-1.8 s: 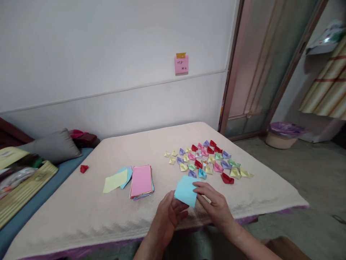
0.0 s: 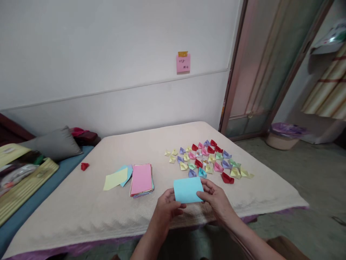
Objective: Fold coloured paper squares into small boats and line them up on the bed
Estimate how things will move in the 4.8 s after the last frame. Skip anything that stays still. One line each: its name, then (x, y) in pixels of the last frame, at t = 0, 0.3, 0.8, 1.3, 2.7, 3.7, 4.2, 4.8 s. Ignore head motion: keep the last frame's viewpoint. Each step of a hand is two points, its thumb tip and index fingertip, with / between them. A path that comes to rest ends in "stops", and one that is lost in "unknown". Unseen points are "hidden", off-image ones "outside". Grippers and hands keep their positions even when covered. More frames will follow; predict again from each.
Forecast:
light blue paper sheet: (188, 191) (193, 190) (181, 195) (176, 188) (184, 190) (184, 188) (188, 189) (191, 190)
left hand: (182, 202)/(181, 190) (181, 199)/(173, 187) (180, 196)/(180, 200) (175, 191)/(178, 187) (183, 198)/(186, 198) (180, 193)/(181, 192) (178, 193)/(180, 189) (184, 198)/(179, 187)
right hand: (196, 192)/(195, 182) (196, 190)/(196, 181) (196, 187)/(194, 182) (189, 206)/(182, 190) (190, 196)/(193, 187) (191, 202)/(189, 180) (190, 197)/(188, 197) (192, 193)/(197, 186)

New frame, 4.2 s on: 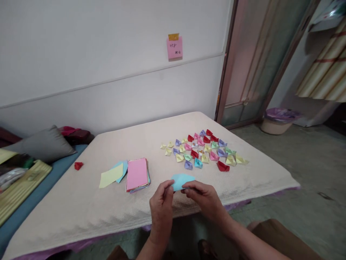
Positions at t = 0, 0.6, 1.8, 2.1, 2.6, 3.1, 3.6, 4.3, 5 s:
light blue paper sheet: (182, 181) (185, 182) (183, 182) (183, 184) (181, 187) (180, 189) (178, 189) (179, 191) (181, 189)
left hand: (172, 186)/(174, 182) (179, 191)/(174, 179) (184, 191)/(182, 192) (174, 190)/(167, 181) (176, 193)/(176, 181) (173, 194)/(176, 191) (175, 194)/(175, 190) (172, 192)/(172, 192) (177, 196)/(184, 193)
right hand: (185, 190)/(183, 190) (187, 185)/(192, 177) (184, 188)/(182, 194) (183, 188)/(182, 193) (180, 194)/(180, 200) (179, 196)/(180, 204) (179, 196)/(178, 202) (181, 193)/(181, 203) (184, 188)/(189, 201)

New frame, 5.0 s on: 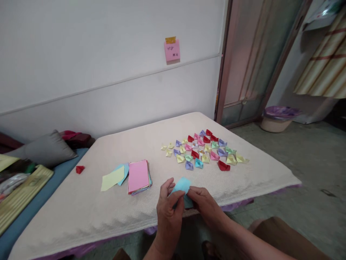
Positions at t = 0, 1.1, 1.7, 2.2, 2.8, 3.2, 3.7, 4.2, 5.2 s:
left hand: (179, 196)/(186, 193) (177, 195)/(176, 198) (176, 190)/(168, 184) (175, 193)/(170, 186) (175, 194)/(175, 185) (176, 194)/(180, 193) (178, 191)/(175, 188) (178, 190)/(172, 182) (180, 191)/(172, 179)
right hand: (185, 189)/(190, 202) (190, 183)/(195, 193) (189, 184)/(193, 194) (193, 184)/(196, 184) (191, 188)/(188, 185) (190, 189)/(188, 191) (189, 191)/(188, 192) (190, 190)/(188, 189) (194, 219)/(186, 209)

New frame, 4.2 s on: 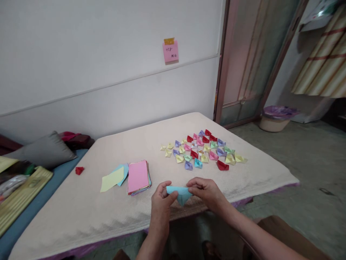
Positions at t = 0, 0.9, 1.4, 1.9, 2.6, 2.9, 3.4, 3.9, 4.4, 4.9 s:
light blue paper sheet: (181, 194) (182, 192) (181, 194) (176, 193) (183, 193) (197, 257) hidden hidden hidden hidden
left hand: (177, 190)/(171, 182) (179, 190)/(171, 179) (179, 192)/(171, 182) (176, 193)/(167, 177) (181, 193)/(171, 175) (181, 252)/(176, 242) unknown
right hand: (189, 189)/(187, 189) (193, 218)/(185, 208) unknown

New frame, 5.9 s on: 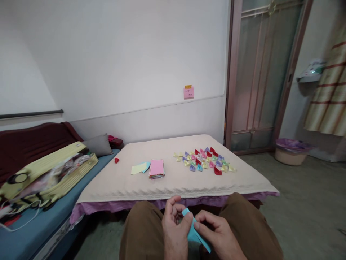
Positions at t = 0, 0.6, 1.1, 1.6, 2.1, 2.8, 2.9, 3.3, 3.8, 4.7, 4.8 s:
light blue paper sheet: (194, 230) (194, 233) (201, 228) (203, 232) (202, 233) (198, 231) (198, 232) (198, 233) (198, 235) (197, 234) (196, 232)
left hand: (192, 212)/(180, 199) (189, 207)/(189, 218) (186, 208)/(192, 222) (190, 211)/(193, 222) (190, 212)/(193, 220) (191, 217)/(188, 218) (190, 218)/(188, 219) (187, 216)/(188, 218) (186, 214)/(189, 224) (192, 217)/(190, 226) (188, 214)/(188, 224)
right hand: (194, 221)/(197, 230) (194, 222)/(197, 230) (199, 215)/(202, 225) (198, 217)/(200, 228) (198, 219)/(199, 229) (195, 217)/(200, 228) (195, 218)/(200, 229) (194, 219)/(200, 230) (194, 222)/(197, 232) (193, 219)/(200, 230) (194, 220)/(200, 231)

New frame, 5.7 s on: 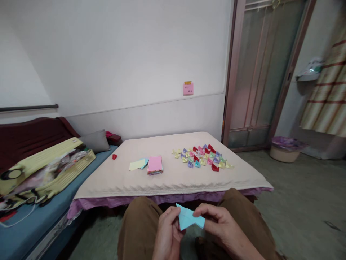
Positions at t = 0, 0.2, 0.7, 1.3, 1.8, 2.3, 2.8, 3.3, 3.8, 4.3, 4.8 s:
light blue paper sheet: (189, 218) (192, 218) (205, 236) (191, 229) (190, 234) (194, 223) (190, 222) (194, 221) (190, 221) (187, 221) (185, 221)
left hand: (181, 207)/(180, 215) (186, 210)/(184, 218) (187, 212)/(188, 220) (180, 205)/(180, 215) (183, 208)/(182, 216) (188, 234)/(183, 214) (190, 240)/(196, 238) (191, 238)/(189, 220) (192, 228)/(191, 223) (189, 228)/(191, 229) (189, 231)/(183, 213)
right hand: (199, 222)/(195, 218) (199, 218)/(198, 220) (198, 216)/(200, 208) (196, 208)/(192, 218) (188, 221)/(193, 230) (195, 211)/(199, 222) (192, 212)/(199, 224) (196, 207)/(201, 220) (191, 211)/(197, 224) (190, 214)/(191, 224) (190, 216)/(190, 222)

